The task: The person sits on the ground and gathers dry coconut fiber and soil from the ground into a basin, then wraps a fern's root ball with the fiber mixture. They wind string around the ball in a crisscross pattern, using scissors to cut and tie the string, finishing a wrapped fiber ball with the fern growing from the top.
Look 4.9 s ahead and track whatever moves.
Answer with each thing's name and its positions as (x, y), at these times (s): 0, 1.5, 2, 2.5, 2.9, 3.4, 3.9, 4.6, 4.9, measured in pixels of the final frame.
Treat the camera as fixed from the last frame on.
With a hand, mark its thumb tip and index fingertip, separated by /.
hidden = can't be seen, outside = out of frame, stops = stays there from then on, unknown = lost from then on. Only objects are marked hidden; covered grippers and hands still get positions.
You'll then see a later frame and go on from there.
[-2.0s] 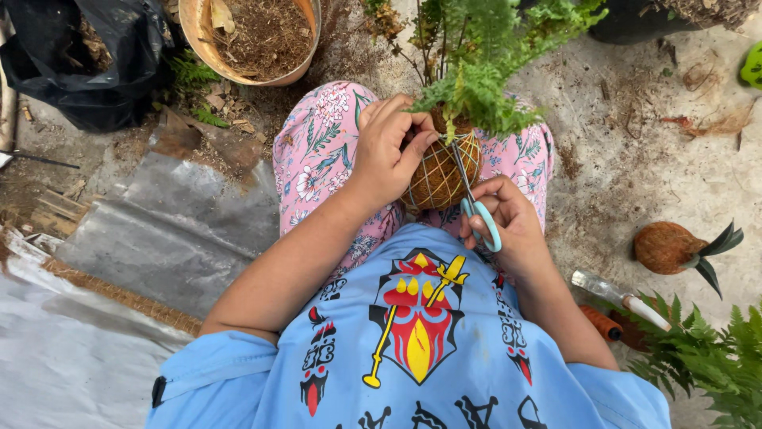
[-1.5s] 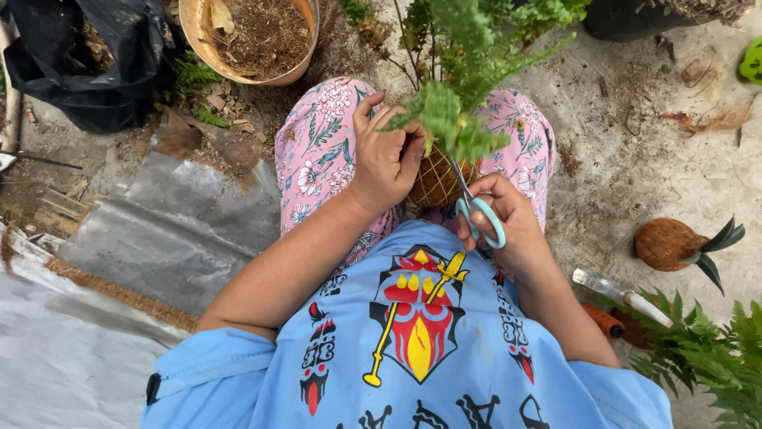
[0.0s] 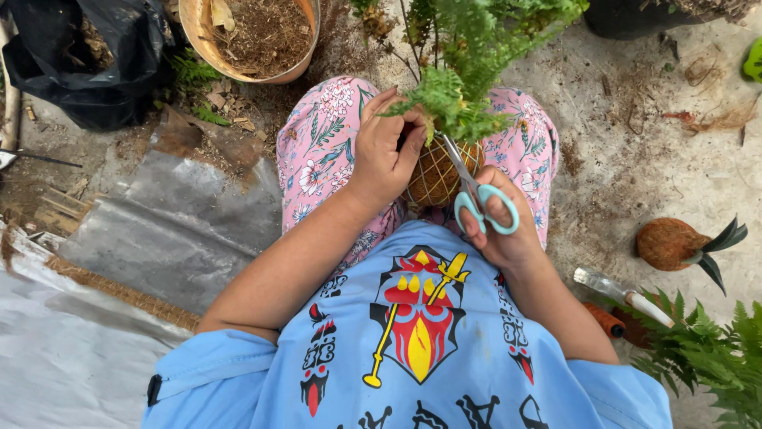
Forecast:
scissors with light blue handles: (475, 192) (472, 214) (466, 205) (463, 207) (464, 201) (465, 198) (469, 209) (530, 143) (541, 146)
left hand: (424, 129)/(418, 127) (430, 143)/(427, 129) (432, 138)/(429, 127) (437, 136)/(434, 122) (437, 135)/(434, 122) (431, 138)/(426, 129) (407, 125)/(403, 121) (387, 221)/(384, 217) (390, 241)/(395, 227)
right hand: (499, 199)/(478, 195) (484, 227)/(474, 208) (467, 215)/(468, 202) (459, 221)/(467, 204) (463, 212)/(467, 197) (460, 212)/(469, 193) (471, 224)/(482, 196) (524, 159)/(541, 131) (538, 167)/(554, 145)

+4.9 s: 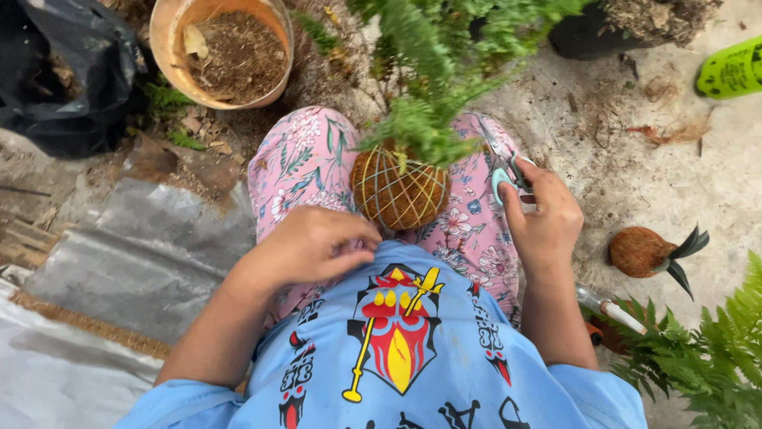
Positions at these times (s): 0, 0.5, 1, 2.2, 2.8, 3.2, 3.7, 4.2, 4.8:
string-wrapped fiber ball with fern: (400, 185) (399, 186) (394, 186) (357, 119) (351, 129) (364, 137) (361, 156) (385, 125) (341, 139)
scissors with light blue handles: (504, 164) (555, 158) (508, 173) stops
left hand: (364, 260)/(369, 245) (408, 188)/(417, 157) (406, 178)/(389, 160) (304, 64)/(348, 69) (290, 66)/(344, 73) (314, 78)/(352, 86) (337, 111)/(333, 74) (363, 102)/(358, 70) (258, 77)/(338, 75)
right hand: (503, 184)/(517, 163) (539, 175)/(556, 159) (496, 195)/(510, 178) (441, 167)/(435, 186) (414, 158)/(416, 180) (420, 167)/(433, 181) (441, 179)/(482, 185) (413, 267)/(405, 267) (404, 190)/(413, 159)

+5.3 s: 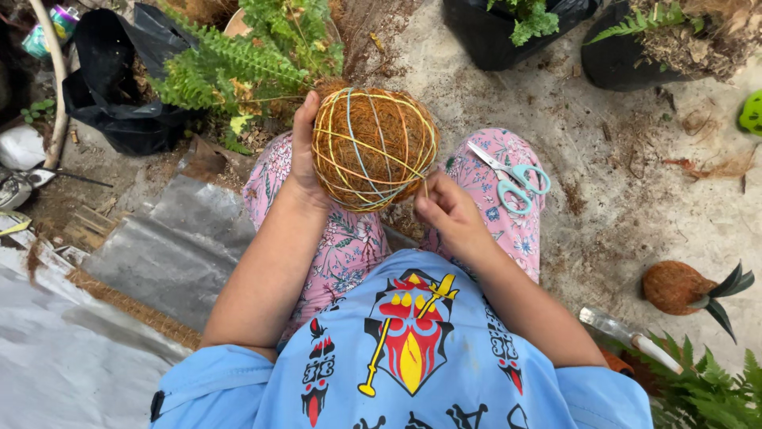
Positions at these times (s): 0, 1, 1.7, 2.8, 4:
string-wrapped fiber ball with fern: (374, 149) (397, 144) (367, 138) (376, 147) (365, 148)
left hand: (308, 90)/(374, 94) (364, 109)/(371, 99) (299, 80)/(368, 82) (314, 86)/(375, 93) (295, 86)/(356, 88)
right hand: (425, 198)/(429, 201) (444, 219)/(449, 205) (426, 207)/(440, 167) (439, 185)/(444, 183) (437, 192)/(456, 148)

